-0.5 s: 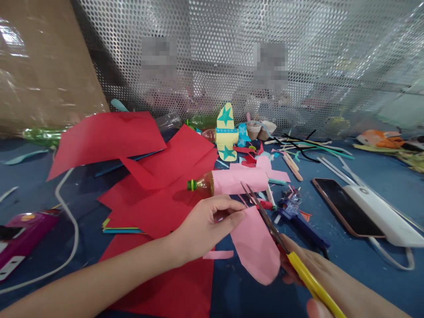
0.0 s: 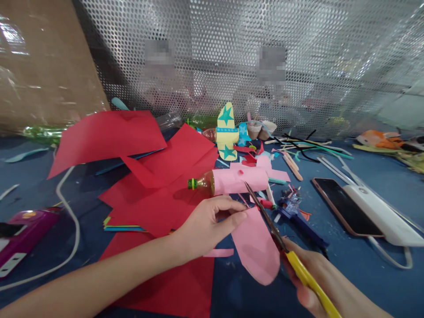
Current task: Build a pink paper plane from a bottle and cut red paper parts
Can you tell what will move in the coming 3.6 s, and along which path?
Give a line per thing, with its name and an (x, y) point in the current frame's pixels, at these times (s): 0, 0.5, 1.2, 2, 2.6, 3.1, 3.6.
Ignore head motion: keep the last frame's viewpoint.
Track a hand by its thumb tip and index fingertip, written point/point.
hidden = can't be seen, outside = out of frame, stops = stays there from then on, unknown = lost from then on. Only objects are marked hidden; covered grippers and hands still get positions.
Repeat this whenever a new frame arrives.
pink paper wing: (256, 245) (248, 241) (238, 234) (227, 216) (224, 200) (232, 201) (229, 195)
plastic bottle wrapped in pink paper: (231, 182) (231, 182) (231, 182) (231, 182) (232, 173) stops
yellow-handled scissors: (286, 251) (279, 165) (269, 169) stops
narrow pink paper strip: (219, 253) (219, 253) (217, 257) (221, 261) stops
left hand: (245, 214)/(250, 220) (242, 214)/(248, 221) (243, 214)/(247, 222) (219, 197)/(223, 202) (208, 181)/(218, 166) (211, 182)/(224, 163) (214, 179)/(225, 164)
right hand: (304, 304)/(279, 280) (275, 165)/(284, 166) (249, 222)/(246, 223) (234, 197)/(231, 198) (234, 185)/(231, 188) (240, 185)/(238, 188) (238, 179)/(237, 183)

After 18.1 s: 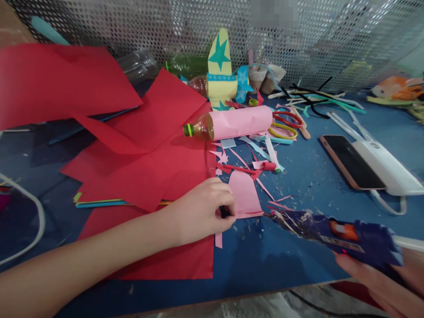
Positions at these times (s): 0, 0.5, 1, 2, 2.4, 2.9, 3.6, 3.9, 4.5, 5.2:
pink paper wing: (244, 194) (245, 194) (245, 195) (246, 193) (246, 193) (245, 169) (225, 155) (224, 151) (224, 147) (225, 146)
dark blue glue gun: hidden hidden (335, 182) (318, 189) stops
left hand: (232, 216)/(232, 223) (233, 215)/(231, 223) (233, 214)/(234, 223) (230, 215)/(235, 215) (228, 214)/(235, 214) (218, 153)/(221, 141) (210, 138)/(209, 104) (210, 141)/(210, 111) (219, 133)/(212, 113) (218, 133)/(213, 115)

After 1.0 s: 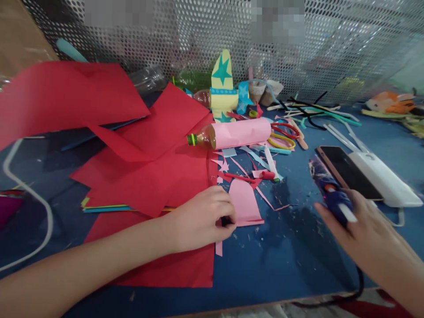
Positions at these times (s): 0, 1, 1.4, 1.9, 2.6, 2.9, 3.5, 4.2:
pink paper wing: (245, 203) (246, 202) (247, 201) (245, 178) (227, 164) (226, 160) (225, 156) (226, 155)
dark blue glue gun: (331, 193) (314, 199) stops
left hand: (233, 222)/(234, 231) (230, 223)/(236, 223) (229, 222)/(235, 222) (221, 163)/(223, 151) (213, 147)/(212, 116) (213, 150)/(213, 122) (221, 143)/(215, 125) (220, 142)/(215, 126)
right hand: (331, 214)/(316, 202) (266, 217)/(256, 214) (260, 214)/(254, 217) (248, 168)/(250, 168) (229, 148)/(229, 148) (229, 145)/(227, 144) (229, 143)/(227, 141) (235, 138)/(234, 139)

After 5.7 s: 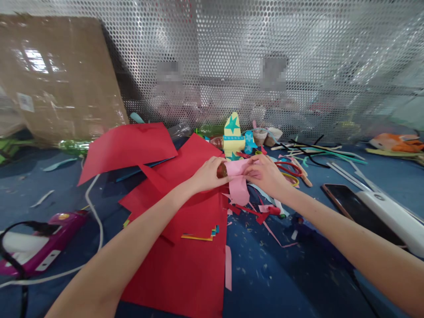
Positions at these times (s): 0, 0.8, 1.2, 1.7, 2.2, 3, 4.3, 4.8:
pink paper wing: (238, 190) (239, 189) (240, 190) (240, 192) (241, 191) (269, 183) (270, 195) (261, 204)
plastic bottle wrapped in pink paper: (241, 168) (241, 168) (241, 170) (242, 169) (243, 168) (258, 150) (248, 170) (251, 170)
left hand: (237, 179)/(230, 166) (233, 177)/(228, 165) (231, 189)/(231, 161) (231, 181)/(231, 163) (227, 184)/(229, 157) (247, 181)/(236, 151) (246, 162)/(249, 162) (222, 142)/(240, 160)
right hand: (244, 175)/(244, 177) (243, 174)/(239, 164) (244, 177)/(238, 164) (244, 175)/(239, 165) (262, 168)/(256, 159) (263, 165)/(260, 160) (260, 179)/(255, 172) (285, 156)/(276, 158)

